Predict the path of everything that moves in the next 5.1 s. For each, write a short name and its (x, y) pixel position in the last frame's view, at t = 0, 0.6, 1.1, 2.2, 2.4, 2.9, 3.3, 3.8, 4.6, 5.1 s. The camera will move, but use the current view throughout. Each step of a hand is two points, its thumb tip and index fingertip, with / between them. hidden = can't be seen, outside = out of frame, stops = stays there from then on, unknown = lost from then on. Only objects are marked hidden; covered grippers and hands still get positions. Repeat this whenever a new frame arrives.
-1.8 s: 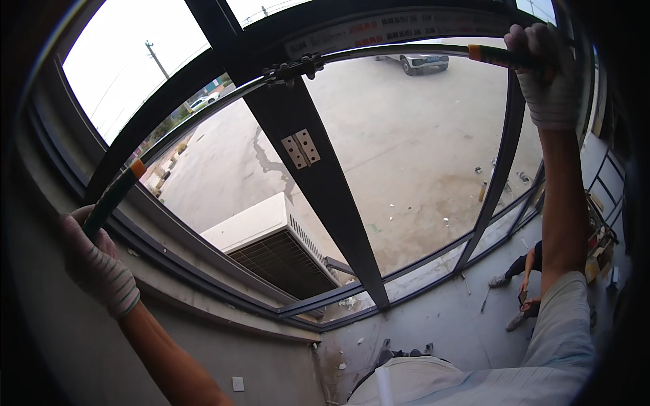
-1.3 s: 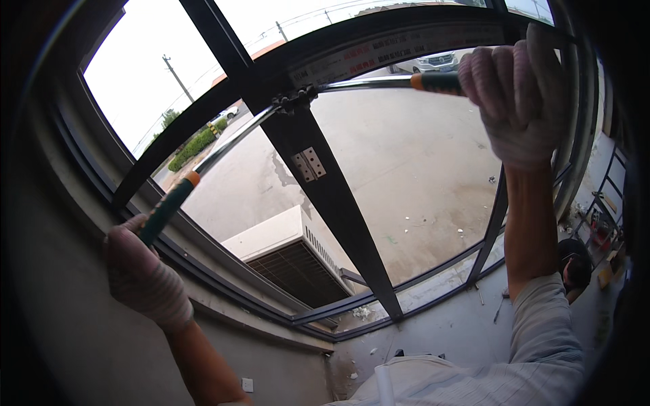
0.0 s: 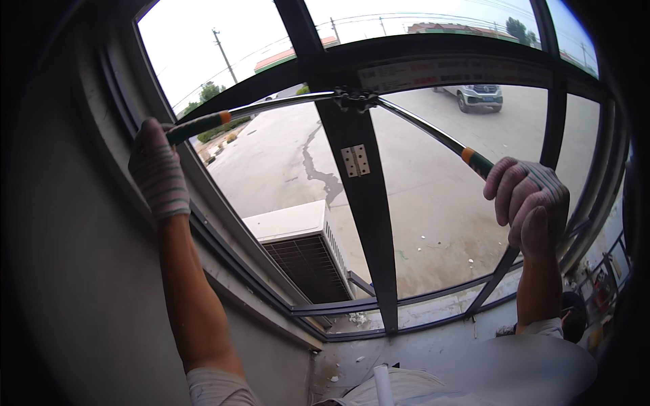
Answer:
long-handled green rivet gun: (354, 99) (272, 128) (284, 130) (327, 270) (337, 288) (338, 287) (367, 322) (381, 344) (376, 353) (376, 354)
left hand: (146, 120)/(167, 133) (137, 96)/(152, 102) (219, 62)/(219, 84) (222, 334)/(236, 337) (241, 338)/(254, 345) (271, 352)/(281, 363) (308, 392)/(315, 405) (314, 350)/(328, 361) (337, 324)/(348, 336) (344, 332)/(352, 335)
right hand: (538, 209)/(520, 231) (374, 276)/(387, 282) (372, 292)/(367, 266) (411, 329)/(411, 319) (427, 320)/(426, 310) (405, 330)/(406, 320) (424, 353)/(422, 348) (442, 370)/(440, 366) stops

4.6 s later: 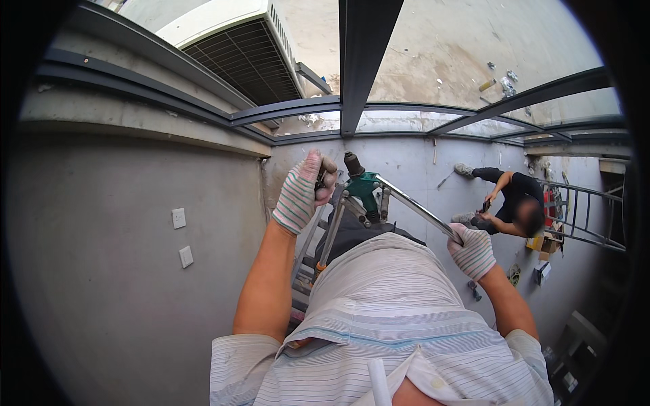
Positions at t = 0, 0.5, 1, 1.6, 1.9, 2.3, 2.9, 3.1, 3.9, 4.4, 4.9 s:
small silver blind rivet: hidden hidden hidden (333, 169) (332, 166) (336, 161) (337, 155) (341, 152) (335, 150) (335, 153) (335, 156)
left hand: (313, 151)/(331, 170) (326, 165)/(338, 168) (323, 160)/(341, 170) (324, 166)/(333, 169) (329, 163)/(330, 166) (336, 155)/(333, 159) (336, 159)/(329, 155) (341, 158)/(330, 156) (331, 124)/(337, 140) (335, 139)/(339, 153) (338, 147)/(330, 154)
right hand: (453, 239)/(450, 232) (453, 242)/(450, 235) (453, 242)/(451, 235) (452, 245)/(449, 236) (452, 244)/(449, 235) (453, 242)/(449, 234) (457, 235)/(453, 227) (464, 228)/(460, 221) (467, 219)/(465, 214) (481, 189)/(492, 175) (483, 193)/(497, 200)

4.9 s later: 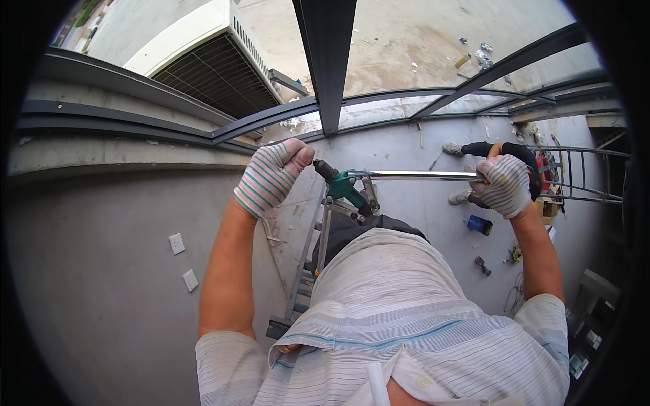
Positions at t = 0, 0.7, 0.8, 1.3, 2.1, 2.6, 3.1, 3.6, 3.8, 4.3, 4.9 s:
long-handled green rivet gun: (341, 186) (341, 178) (344, 175) (348, 92) outside hidden hidden hidden hidden hidden hidden
small silver blind rivet: (313, 160) (311, 147) (315, 144) (333, 43) hidden hidden hidden hidden hidden hidden hidden
left hand: (314, 151)/(308, 160) (294, 146)/(305, 155) (278, 160)/(291, 165) (260, 219)/(271, 222) (170, 150)/(195, 145) (84, 215)/(126, 191) (34, 212)/(69, 198) unknown
right hand: (472, 172)/(488, 177) (462, 173)/(480, 182) (460, 179)/(478, 187) (452, 157)/(464, 164) (462, 46)/(475, 70) (528, 45)/(526, 54) unknown

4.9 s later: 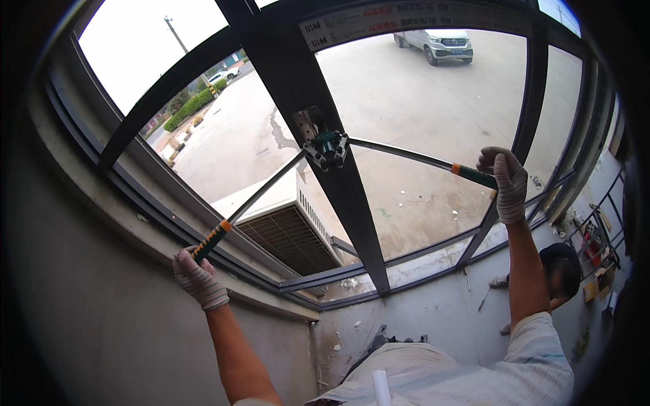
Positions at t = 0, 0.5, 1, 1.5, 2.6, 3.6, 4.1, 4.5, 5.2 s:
long-handled green rivet gun: (326, 146) (314, 155) (330, 152) (320, 129) (343, 312) (353, 341) (355, 342) (356, 340) (361, 336)
left hand: (179, 250)/(194, 253) (152, 232)/(170, 235) (224, 283)/(236, 280) (202, 249)/(217, 254) (312, 371)/(321, 379) (306, 332)/(316, 331) (306, 321)/(314, 318) (312, 316)/(320, 315) (322, 304)/(334, 312)
right hand: (498, 157)/(485, 156) (432, 227)/(413, 235) (376, 252)/(371, 265) (379, 269)/(379, 260) (435, 338)/(431, 330) (449, 352)/(445, 345) (451, 349)/(448, 342) (453, 347)/(449, 339) (460, 335)/(456, 328)

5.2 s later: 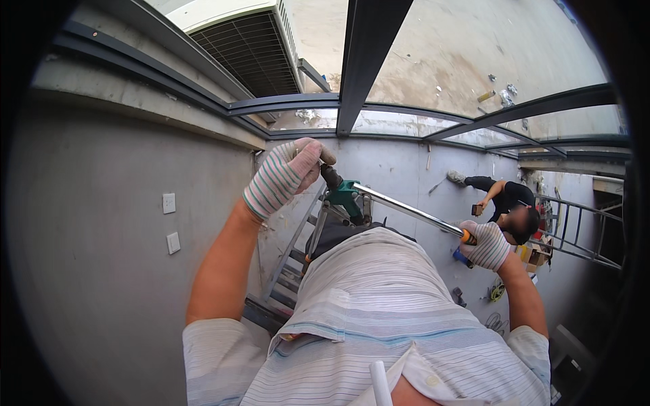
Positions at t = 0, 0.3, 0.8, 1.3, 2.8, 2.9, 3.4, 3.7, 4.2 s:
long-handled green rivet gun: (343, 195) (345, 197) (332, 186) (332, 183) (334, 190) (334, 190) (343, 193) (342, 184) (353, 109)
small silver blind rivet: hidden hidden hidden (311, 151) (310, 159) (310, 159) (317, 156) (320, 154) (341, 64)
left hand: (320, 144)/(333, 162) (320, 149)/(338, 159) (307, 142)/(325, 153) (310, 140)/(309, 149) (314, 148)/(304, 159) (315, 150)/(305, 158) (325, 150)/(314, 166) (319, 147)/(313, 168) (271, 200)/(280, 213)
right hand: (465, 243)/(462, 231) (477, 231)/(476, 218) (483, 206)/(494, 198) (481, 212)/(492, 204) (480, 212)/(493, 203) (479, 212)/(493, 203) (484, 209)/(492, 199) (479, 209)/(489, 203) (471, 192)/(483, 194)

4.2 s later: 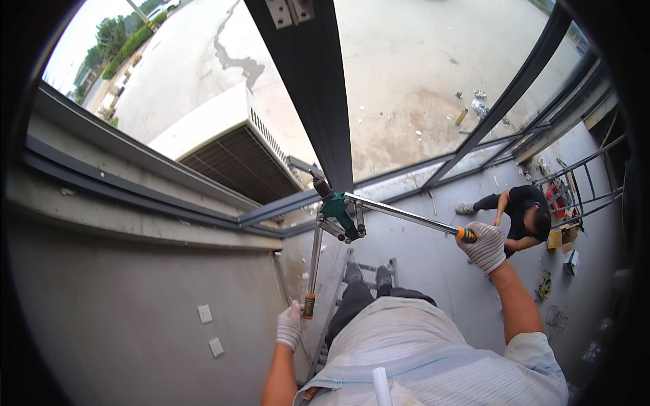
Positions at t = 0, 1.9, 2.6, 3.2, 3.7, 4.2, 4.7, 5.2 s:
long-handled green rivet gun: (335, 208) outside outside outside outside outside (285, 219) (316, 259)
left hand: (293, 300)/(304, 308) (134, 263)/(169, 252) (326, 309)/(343, 298) (105, 215)/(123, 217) (148, 263)/(183, 256) (215, 290)/(246, 279) (187, 269)/(202, 273) (298, 313)/(311, 321)
right hand: (457, 238)/(469, 233) (589, 120)/(540, 87) (419, 238)/(385, 224) (544, 106)/(519, 87) (524, 165)/(496, 160) (398, 253)/(402, 243) (434, 246)/(431, 235) (436, 277)/(432, 267)

